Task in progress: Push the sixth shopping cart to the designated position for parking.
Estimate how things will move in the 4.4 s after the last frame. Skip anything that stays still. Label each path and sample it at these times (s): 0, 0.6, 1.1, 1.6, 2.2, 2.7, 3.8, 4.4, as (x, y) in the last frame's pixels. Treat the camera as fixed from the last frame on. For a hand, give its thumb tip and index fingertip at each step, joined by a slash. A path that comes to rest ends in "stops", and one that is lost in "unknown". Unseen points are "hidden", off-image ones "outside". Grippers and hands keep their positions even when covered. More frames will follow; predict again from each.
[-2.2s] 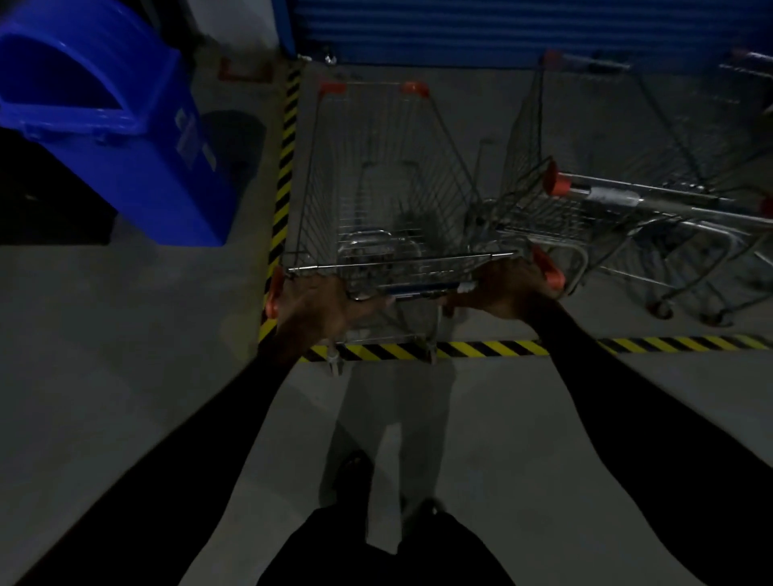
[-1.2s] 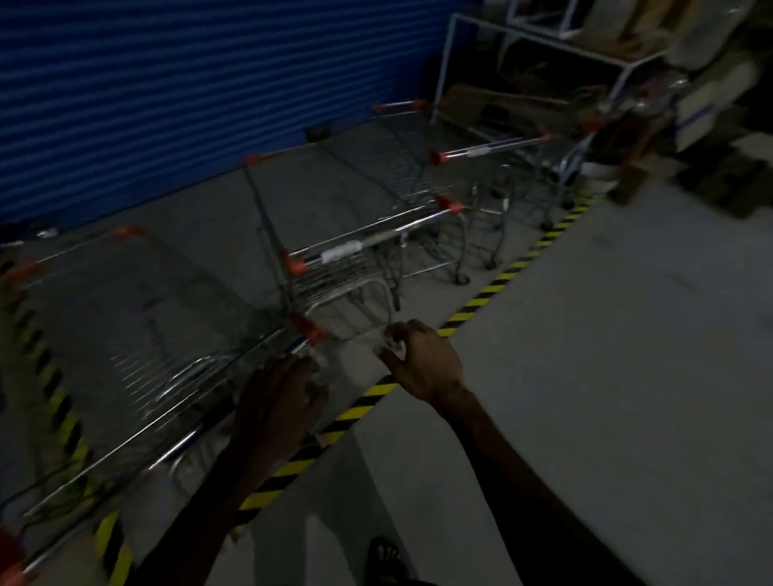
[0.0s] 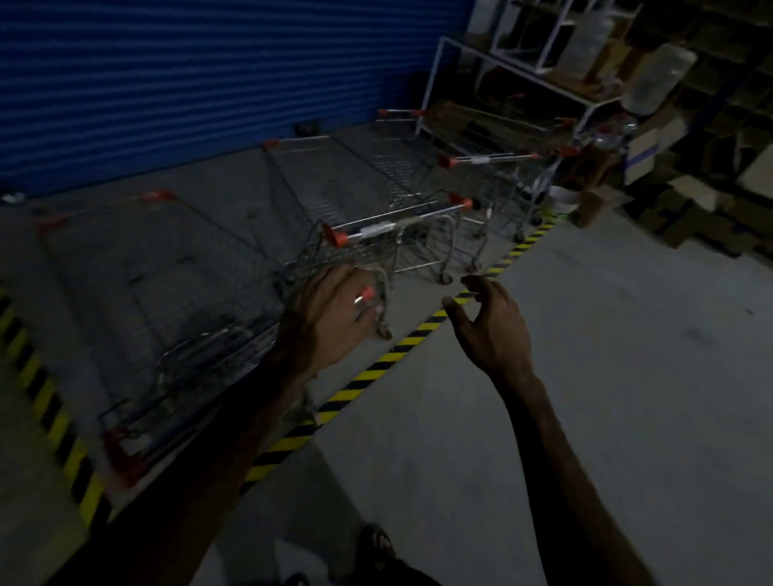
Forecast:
wire shopping cart with orange corners: (181, 314) (199, 303) (194, 300) (217, 328) (233, 390) (202, 304) (184, 280) (193, 296)
left hand: (371, 305)/(368, 281) (240, 423)/(216, 401) (261, 391)/(215, 413) (278, 450)/(222, 460) outside (258, 410)/(204, 449) (233, 354)/(183, 390) (358, 293)/(344, 283)
right hand: (445, 296)/(463, 282) (285, 379)/(275, 342) (313, 339)/(324, 326) (336, 403)/(377, 388) (379, 508)/(429, 474) (310, 368)/(358, 357) (284, 322)/(326, 312) (408, 281)/(412, 276)

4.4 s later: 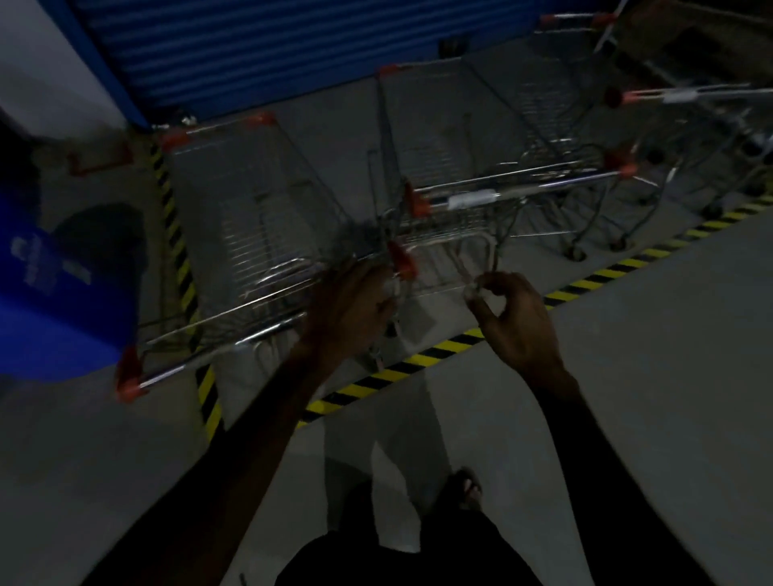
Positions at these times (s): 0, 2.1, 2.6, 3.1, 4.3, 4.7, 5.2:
wire shopping cart missing one corner cap: (477, 151) (579, 250) (601, 295) (537, 237) (446, 174) stops
left hand: (394, 298)/(385, 279) (713, 363)/(629, 398) unknown
right hand: (468, 292)/(480, 282) outside/(764, 342) outside (713, 332)/(730, 327) (560, 227)/(583, 232) (578, 215)/(590, 229) (586, 208)/(600, 218)

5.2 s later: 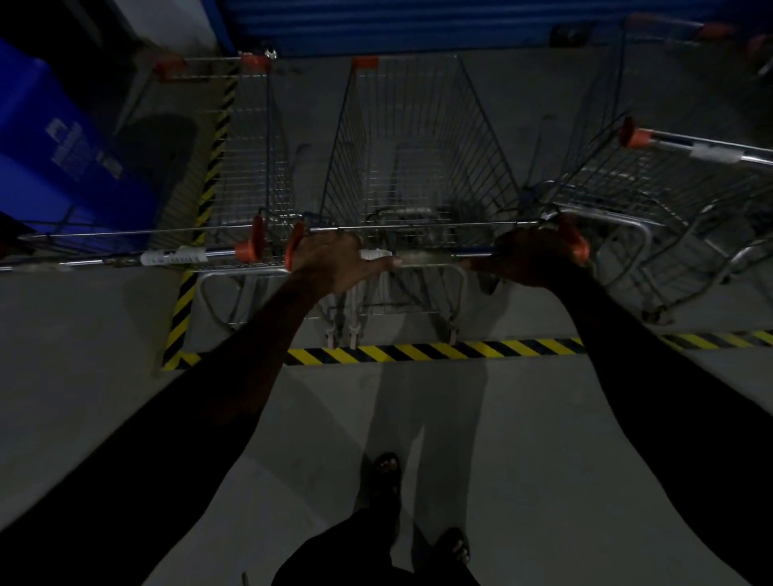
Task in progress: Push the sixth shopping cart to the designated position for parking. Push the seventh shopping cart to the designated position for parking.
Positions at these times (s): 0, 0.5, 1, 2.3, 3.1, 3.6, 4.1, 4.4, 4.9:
wire shopping cart missing one corner cap: (417, 169) (400, 174) stops
wire shopping cart with orange corners: (682, 127) (682, 127) (682, 127) (668, 130) (707, 278) (712, 327) (659, 256) (636, 196) (609, 171)
left hand: (399, 259)/(344, 277) (522, 284)/(520, 259) outside outside/(693, 174) outside outside outside/(753, 428) outside/(708, 322) (763, 252)/(671, 273)
right hand: (466, 254)/(507, 272) (617, 279)/(641, 261) outside outside outside outside outside outside outside

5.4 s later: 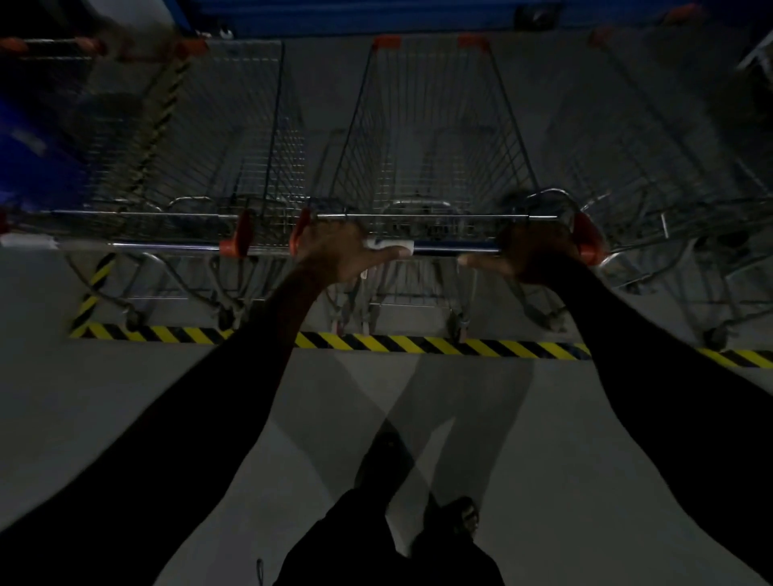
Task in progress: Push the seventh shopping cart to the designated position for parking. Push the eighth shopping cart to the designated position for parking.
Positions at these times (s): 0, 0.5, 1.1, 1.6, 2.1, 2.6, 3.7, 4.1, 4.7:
wire shopping cart with orange corners: (435, 157) (435, 156) (413, 162) stops
wire shopping cart with orange corners: (688, 157) (688, 157) (688, 157) (688, 157) (688, 157) (688, 157) (708, 144) (712, 178) (697, 282)
left hand: (408, 249)/(353, 268) (405, 250)/(368, 246) (548, 324)/(542, 288) outside outside outside outside outside outside
right hand: (459, 263)/(511, 265) (471, 246)/(513, 261) (640, 314)/(669, 298) outside outside outside outside outside outside

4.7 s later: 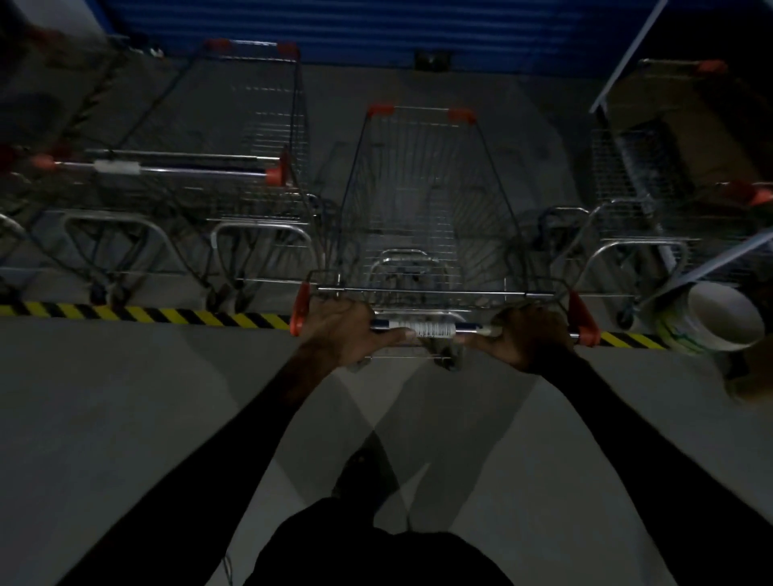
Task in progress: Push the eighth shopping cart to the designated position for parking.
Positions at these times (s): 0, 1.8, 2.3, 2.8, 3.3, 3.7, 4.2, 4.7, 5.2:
wire shopping cart with orange corners: (429, 230) (413, 202) (415, 152) (419, 138) (421, 127) (418, 126) (414, 126) (416, 131) (418, 133)
left hand: (414, 333)/(365, 337) (361, 284)/(320, 289) (389, 213)/(347, 229) (393, 187)/(352, 203) (394, 177)/(357, 192) (391, 174)/(355, 187) (386, 159)/(355, 176) (390, 178)/(360, 187) (396, 184)/(366, 194)
right hand: (458, 339)/(509, 345) (404, 297)/(451, 319) (426, 214)/(471, 230) (429, 191)/(469, 206) (431, 180)/(473, 197) (431, 170)/(452, 185) (421, 147)/(444, 167) (424, 172)/(448, 194) (431, 181)/(460, 205)

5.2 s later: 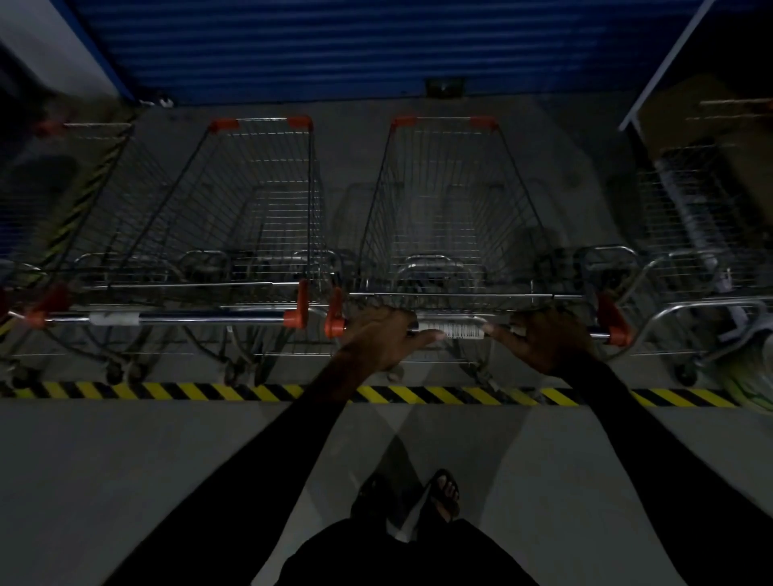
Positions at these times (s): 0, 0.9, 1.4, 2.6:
left hand: (440, 331)/(403, 338) (433, 339)/(400, 339) (436, 329)/(406, 330) (414, 327)/(401, 309)
right hand: (486, 329)/(517, 338) (497, 321)/(529, 341) (491, 310)/(533, 337) (502, 318)/(512, 323)

